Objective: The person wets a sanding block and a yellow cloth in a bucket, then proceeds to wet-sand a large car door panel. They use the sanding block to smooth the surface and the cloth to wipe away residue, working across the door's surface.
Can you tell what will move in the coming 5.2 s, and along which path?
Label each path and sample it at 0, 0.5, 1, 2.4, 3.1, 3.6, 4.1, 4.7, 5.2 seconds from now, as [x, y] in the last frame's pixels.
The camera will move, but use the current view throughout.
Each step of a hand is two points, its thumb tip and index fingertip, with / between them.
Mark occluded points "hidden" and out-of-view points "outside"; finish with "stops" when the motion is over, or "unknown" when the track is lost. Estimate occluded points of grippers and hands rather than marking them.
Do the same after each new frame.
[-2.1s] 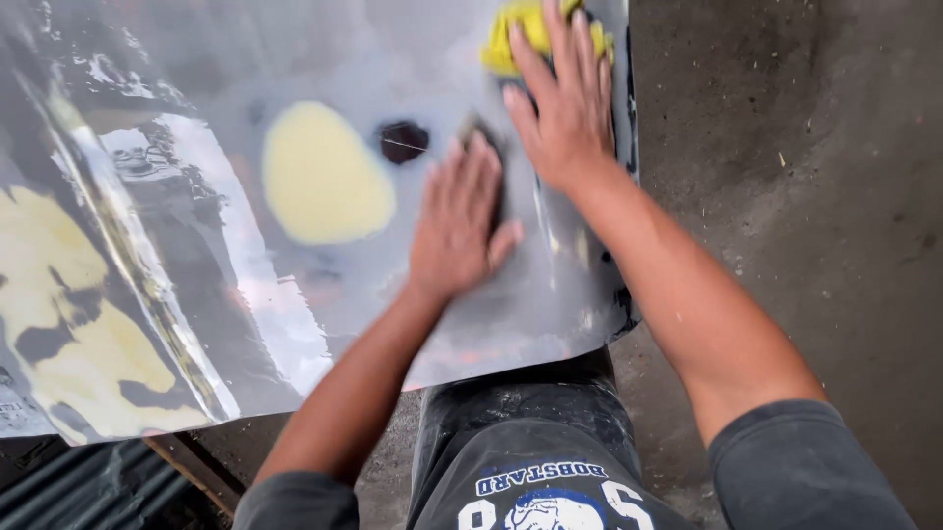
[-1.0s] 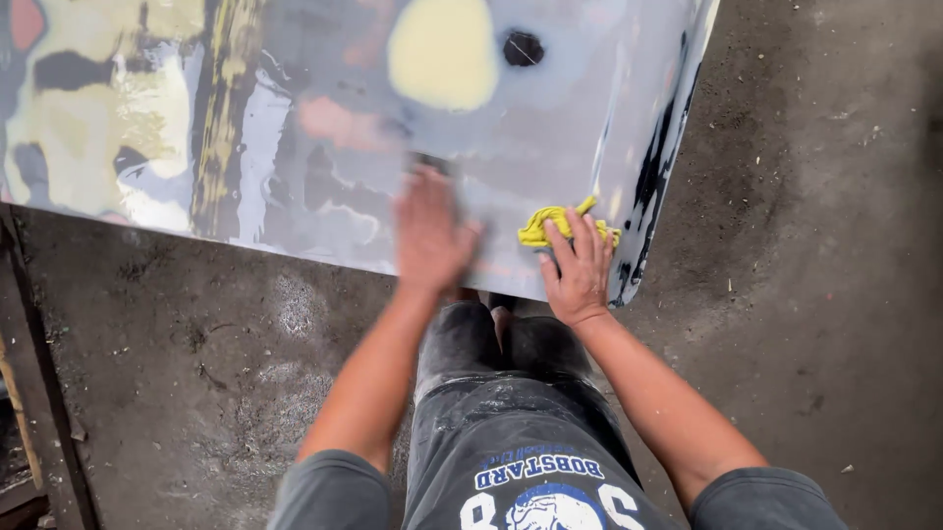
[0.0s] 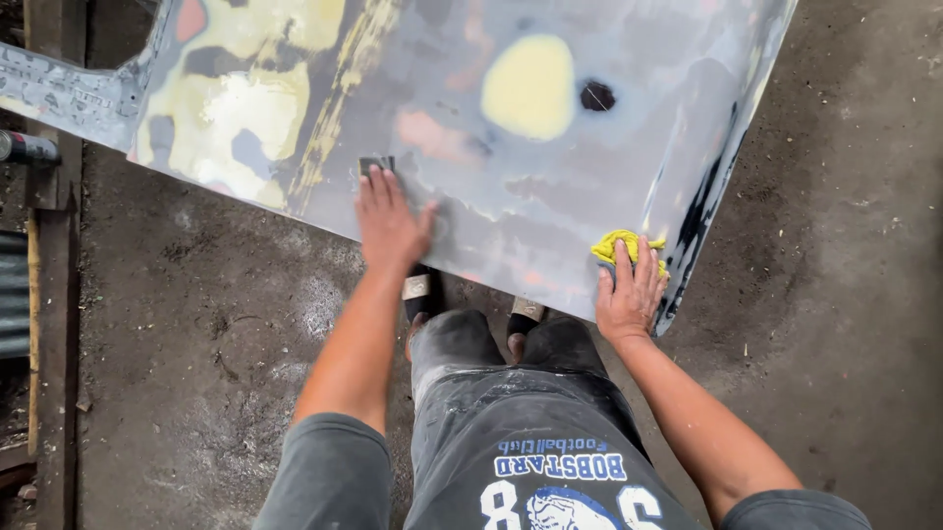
dark sanding block: [377, 174] [403, 138] [406, 101] [475, 251] [382, 163] [429, 172] [478, 197] [424, 145] [343, 151]
yellow and grey cloth: [628, 253] [637, 270] [584, 249] [597, 226] [600, 225] [600, 226] [603, 225] [604, 221] [558, 135]
left hand: [434, 203]/[385, 169] [437, 205]/[422, 149] [428, 177]/[421, 119] [469, 311]/[482, 254] [412, 220]/[390, 166] [442, 233]/[434, 176] [471, 254]/[478, 199] [435, 207]/[422, 153] [367, 209]/[351, 159]
right hand: [603, 276]/[620, 244] [605, 268]/[640, 250] [551, 251]/[587, 232] [568, 239]/[590, 210] [569, 238]/[591, 209] [570, 238]/[592, 210] [573, 239]/[594, 209] [576, 234]/[603, 207] [523, 147]/[553, 114]

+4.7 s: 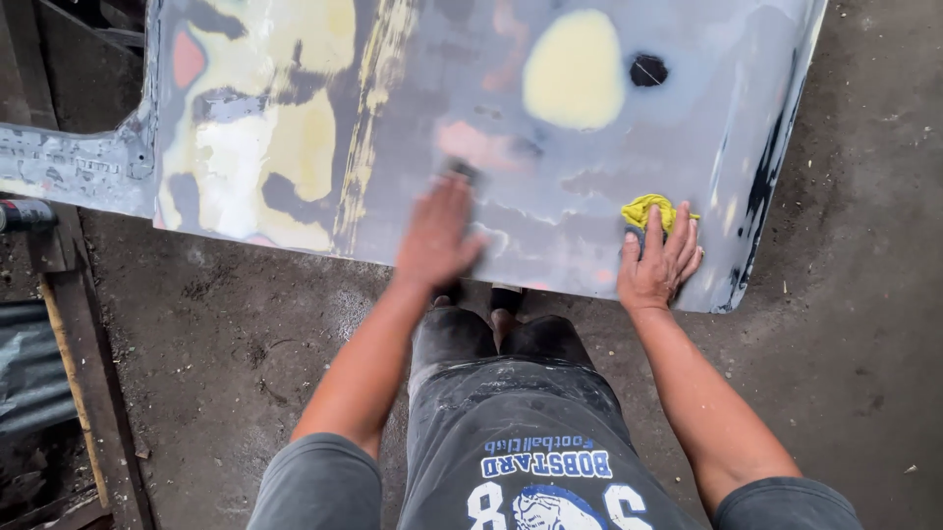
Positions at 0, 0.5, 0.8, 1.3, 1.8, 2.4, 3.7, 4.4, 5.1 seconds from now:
dark sanding block: [460, 177] [377, 197] [327, 194] [317, 93] [325, 112] [335, 116] [342, 163] [318, 233] [338, 169]
yellow and grey cloth: [654, 219] [603, 142] [427, 208] [480, 170] [472, 166] [442, 169] [449, 175] stops
left hand: [481, 237]/[458, 184] [413, 251]/[386, 203] [355, 248]/[329, 199] [340, 164]/[324, 102] [325, 179]/[331, 127] [343, 181]/[337, 124] [364, 237]/[347, 176] [342, 294]/[329, 233] [367, 232]/[344, 174]
right hand: [626, 237]/[651, 205] [556, 157]/[584, 118] [386, 239]/[377, 198] [414, 175]/[428, 141] [407, 169]/[430, 136] [383, 187]/[387, 148] [390, 192]/[392, 155] stops

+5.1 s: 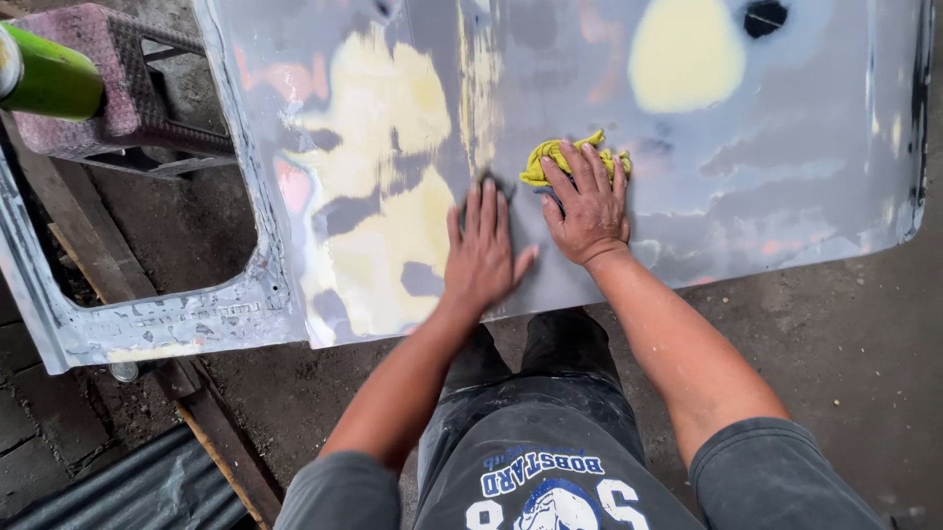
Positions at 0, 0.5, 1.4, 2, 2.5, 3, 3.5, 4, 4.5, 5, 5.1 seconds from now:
dark sanding block: [489, 190] [484, 164] [497, 269] [370, 228] [377, 242] [396, 232] [421, 221] [418, 226] [424, 237] [426, 232] [444, 223]
yellow and grey cloth: [573, 163] [574, 165] [562, 153] [494, 248] [604, 226] [580, 226] stops
left hand: [535, 245]/[495, 193] [521, 224]/[490, 172] [508, 330]/[503, 278] [408, 278]/[377, 233] [408, 297]/[385, 246] [433, 294]/[400, 238] [467, 279]/[427, 227] [469, 278]/[425, 229] [450, 302]/[425, 246] [383, 328]/[370, 277] [386, 325]/[375, 275]
right hand: [546, 200]/[546, 161] [545, 201]/[545, 162] [535, 192]/[533, 149] [475, 281]/[470, 239] [577, 242]/[593, 202] [473, 293]/[488, 237] [470, 155]/[483, 87] [472, 182]/[486, 113] [463, 264]/[463, 217] [418, 268]/[408, 235] [426, 255]/[428, 220]

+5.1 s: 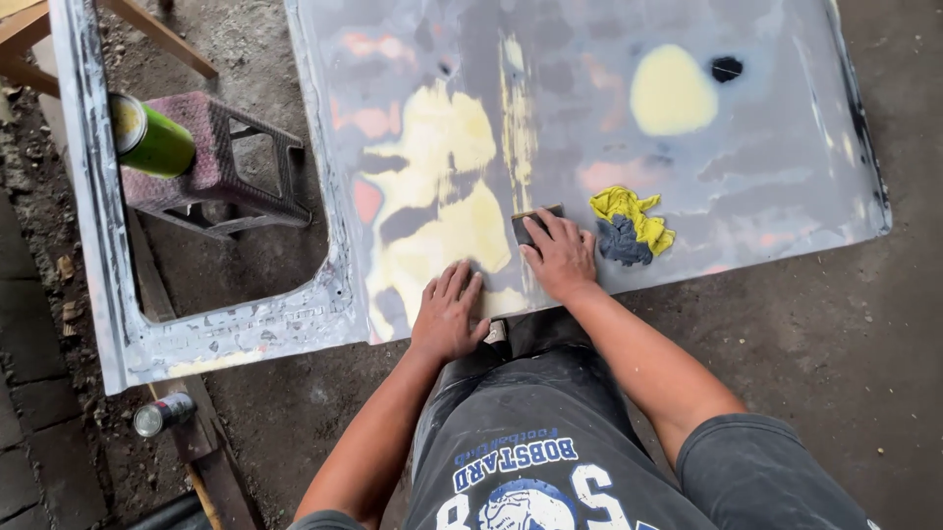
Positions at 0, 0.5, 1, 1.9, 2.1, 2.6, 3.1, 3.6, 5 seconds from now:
dark sanding block: [538, 225] [528, 220] [538, 202] [536, 138] [540, 151] [537, 134] [536, 137] [533, 127] [543, 176]
left hand: [485, 322]/[474, 275] [493, 219]/[475, 180] [496, 167]/[479, 131] stops
right hand: [521, 255]/[522, 224] [531, 246]/[525, 227] [533, 241]/[532, 209] [512, 183]/[524, 146] [517, 198]/[527, 160] [512, 182]/[526, 144] [509, 185]/[525, 147] [507, 175]/[521, 139] [518, 226]/[533, 187]

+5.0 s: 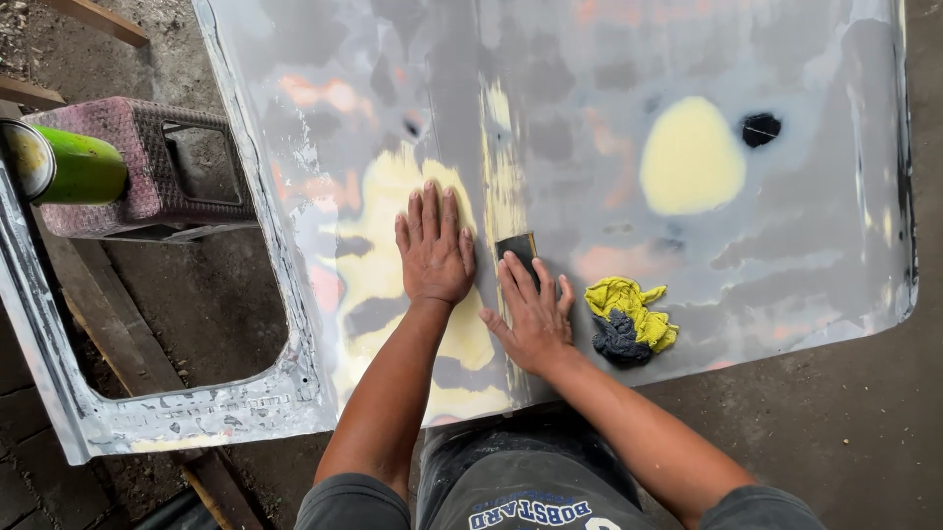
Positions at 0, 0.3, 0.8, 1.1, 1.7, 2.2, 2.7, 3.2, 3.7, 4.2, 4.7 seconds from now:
dark sanding block: [516, 253] [504, 149] [511, 175] [516, 245] [519, 260] [521, 238] [514, 225] [529, 351] [511, 373] [585, 374] [719, 358]
yellow and grey cloth: [629, 319] [629, 319] [629, 319] [629, 319] [629, 319] [629, 319] [629, 319] [629, 319] [629, 319] [629, 319] [599, 299]
left hand: [464, 232]/[447, 190] [463, 231]/[447, 189] [464, 229]/[448, 187] [466, 229]/[450, 186] [466, 229]/[448, 187] [466, 228]/[450, 185] [468, 225]/[450, 182] [497, 253]/[496, 206] [484, 326]/[492, 287] [531, 340]/[540, 289] [582, 313]/[590, 273]
right hand: [484, 314]/[504, 263] [469, 209]/[490, 163] [476, 227]/[497, 181] [489, 301]/[504, 251] [490, 321]/[508, 269] [488, 302]/[508, 251] [477, 284]/[501, 235] [503, 413]/[520, 362] [517, 412]/[501, 385] [596, 397]/[592, 375] [725, 377]/[727, 351]

